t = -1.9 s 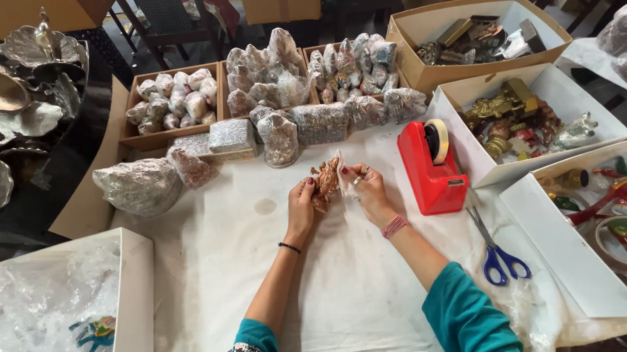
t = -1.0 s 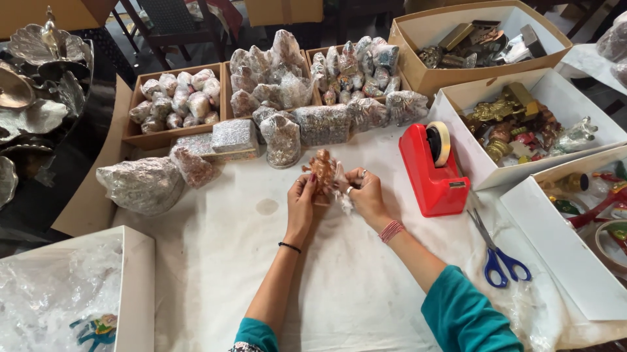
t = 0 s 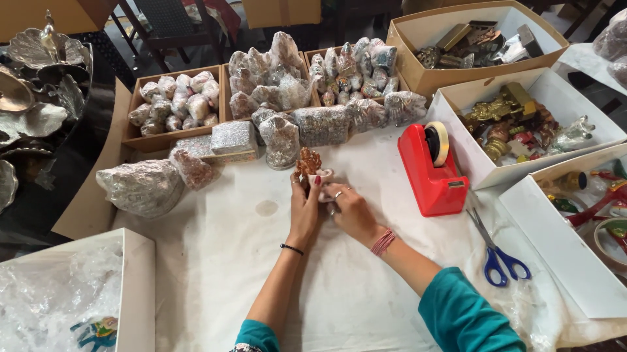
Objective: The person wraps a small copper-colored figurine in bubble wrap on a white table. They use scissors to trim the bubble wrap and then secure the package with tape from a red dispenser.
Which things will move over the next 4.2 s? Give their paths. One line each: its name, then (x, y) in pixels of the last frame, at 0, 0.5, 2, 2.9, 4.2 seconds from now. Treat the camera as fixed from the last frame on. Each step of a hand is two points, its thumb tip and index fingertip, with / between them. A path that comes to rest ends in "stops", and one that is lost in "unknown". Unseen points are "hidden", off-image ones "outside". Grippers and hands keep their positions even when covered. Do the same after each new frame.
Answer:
small copper figurine: (309, 165) (316, 165) (318, 190) (333, 170) (320, 185)
small white wiping cloth: (322, 181) (326, 180) (325, 166) (378, 166) (378, 166)
left hand: (316, 178)/(311, 166) (318, 180)/(318, 168) (315, 182)/(313, 173) (327, 184)/(317, 171) outside
right hand: (332, 202)/(326, 189) (330, 196)/(329, 189) (324, 199)/(326, 169) (347, 187)/(346, 173) (338, 203)/(334, 188)

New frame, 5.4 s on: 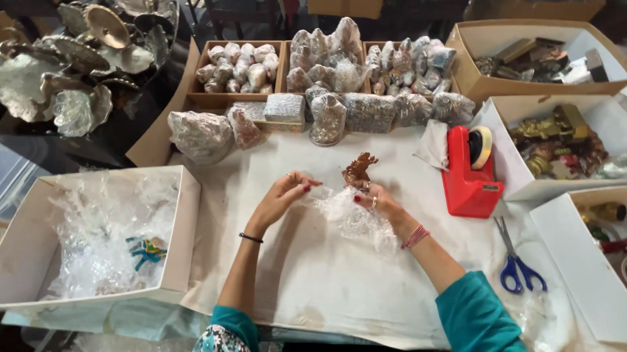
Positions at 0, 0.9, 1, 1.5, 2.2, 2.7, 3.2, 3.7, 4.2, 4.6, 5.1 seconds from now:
clear bubble wrap sheet: (355, 215) (334, 199) (335, 204) (340, 206) (340, 209) (337, 218) (341, 237) (338, 239) (323, 253) (329, 246) (318, 258)
left hand: (308, 187)/(308, 187) (238, 160)/(247, 164) (228, 164)/(225, 165) (175, 186)/(162, 204) (307, 181)/(309, 182) (325, 196)/(329, 189) (341, 207)/(340, 205) (336, 203)/(339, 210) (328, 196)/(328, 199) (326, 200)/(325, 209) (332, 203)/(317, 205)
right hand: (356, 194)/(348, 187) (358, 188)/(348, 186) (356, 189)/(346, 188) (356, 192)/(348, 193) (360, 196)/(350, 195) (399, 182)/(351, 179) (355, 199)/(353, 195) (353, 200)/(350, 200) (332, 226)/(333, 223) (344, 222)/(350, 214) (324, 318)/(311, 310)

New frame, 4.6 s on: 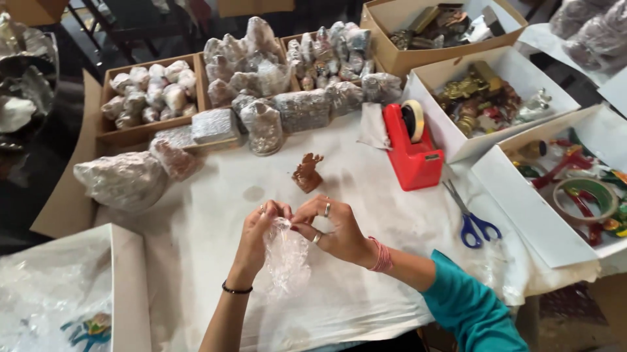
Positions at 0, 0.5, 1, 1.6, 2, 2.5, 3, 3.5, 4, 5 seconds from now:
clear bubble wrap sheet: (285, 256) (280, 269) (272, 258) (278, 257) (280, 252) (277, 251) (294, 227) (299, 235) (299, 242) (302, 248)
left hand: (272, 210)/(273, 219) (281, 210)/(266, 215) (245, 202)/(251, 211) (251, 195)/(259, 210) (256, 196)/(266, 209) (262, 210)/(256, 207) (275, 205)/(265, 203) (279, 206)/(283, 200) (296, 212)/(294, 198) (308, 220)/(301, 195)
right hand: (294, 228)/(297, 219) (297, 331)/(282, 328) (404, 212)/(403, 202) (530, 273)/(520, 265) (505, 269)/(512, 243) (320, 249)/(323, 208) (318, 199)/(313, 197) (312, 204)/(314, 183) (312, 206)/(310, 194) (310, 207)/(312, 204)

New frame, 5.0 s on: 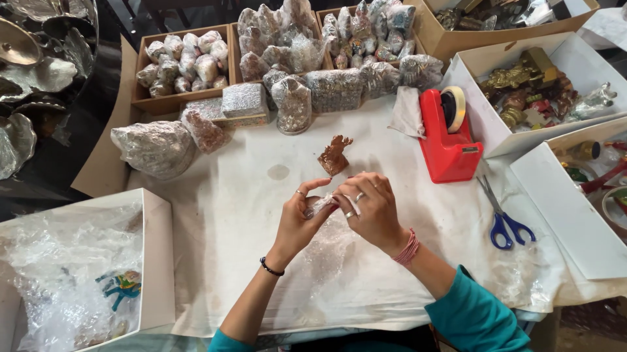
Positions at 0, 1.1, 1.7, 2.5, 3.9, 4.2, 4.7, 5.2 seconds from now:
clear bubble wrap sheet: (325, 235) (333, 229) (334, 215) (334, 219) (309, 209) (315, 207) (304, 201) (314, 201)
left hand: (333, 206)/(329, 180) (322, 203)/(320, 200) (313, 196)/(303, 200) (317, 202)/(313, 201) (268, 181)/(267, 179) (277, 184)/(275, 181) (260, 173)/(251, 176) (257, 173)/(248, 176)
right hand: (337, 193)/(339, 191) (359, 178)/(353, 179) (546, 224)/(549, 220) (394, 223)/(401, 219) (344, 201)/(338, 199) (358, 197)/(349, 197) (352, 206)/(348, 199) (371, 189)/(361, 183)

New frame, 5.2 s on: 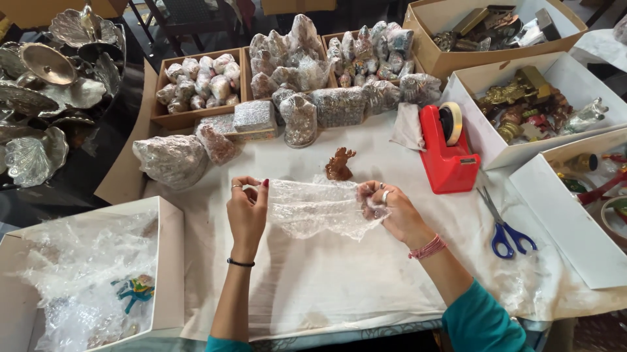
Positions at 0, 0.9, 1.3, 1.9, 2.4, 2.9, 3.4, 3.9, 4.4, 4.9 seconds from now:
clear bubble wrap sheet: (318, 208) (333, 208) (325, 215) (309, 225) (318, 224) (327, 229) (327, 230) (317, 226) (340, 222) (328, 224)
left hand: (265, 182)/(256, 185) (286, 190)/(326, 212) (324, 207)/(278, 181) (262, 200)/(251, 178) (316, 207)/(316, 192) (345, 241)/(318, 192) (341, 251)/(319, 194) (280, 195)/(275, 181) (342, 241)/(327, 192) (307, 204)/(292, 188)
right hand: (373, 198)/(362, 191) (343, 267)/(327, 274) (331, 285)/(329, 282) (329, 251)/(334, 199) (331, 247)/(351, 193) (376, 210)/(374, 203) (346, 216)/(346, 204) (332, 260)/(336, 201) (359, 256)/(355, 186) (366, 259)/(358, 187)

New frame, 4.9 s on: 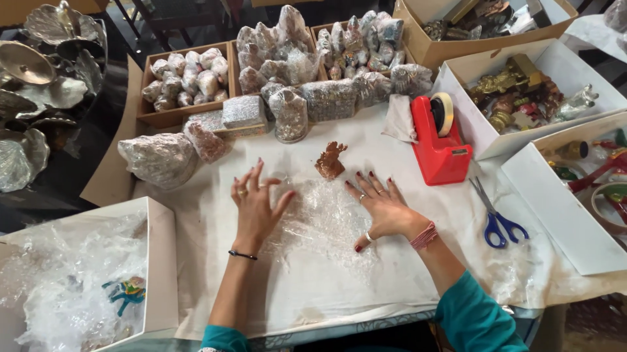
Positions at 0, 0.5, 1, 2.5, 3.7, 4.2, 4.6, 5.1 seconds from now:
small copper figurine: (330, 161) (330, 161) (333, 160) (322, 208) (322, 208) (322, 214) (322, 214) (327, 218)
clear bubble wrap sheet: (319, 220) (343, 219) (337, 221) (324, 225) (314, 225) (326, 221) (352, 219) (348, 218)
left hand: (298, 201)/(283, 184) (343, 243)/(342, 203) (347, 241)/(339, 202) (263, 181)/(266, 169) (279, 218)/(269, 223) (287, 215)/(282, 219) (333, 204)/(329, 207) (320, 197)/(330, 207)
right hand: (358, 254)/(349, 182) (368, 218)/(362, 176) (337, 157)/(338, 145) (321, 202)/(329, 186) (325, 226)/(322, 217) (352, 172)/(343, 183) (353, 172)/(344, 182) (333, 193)/(328, 186)

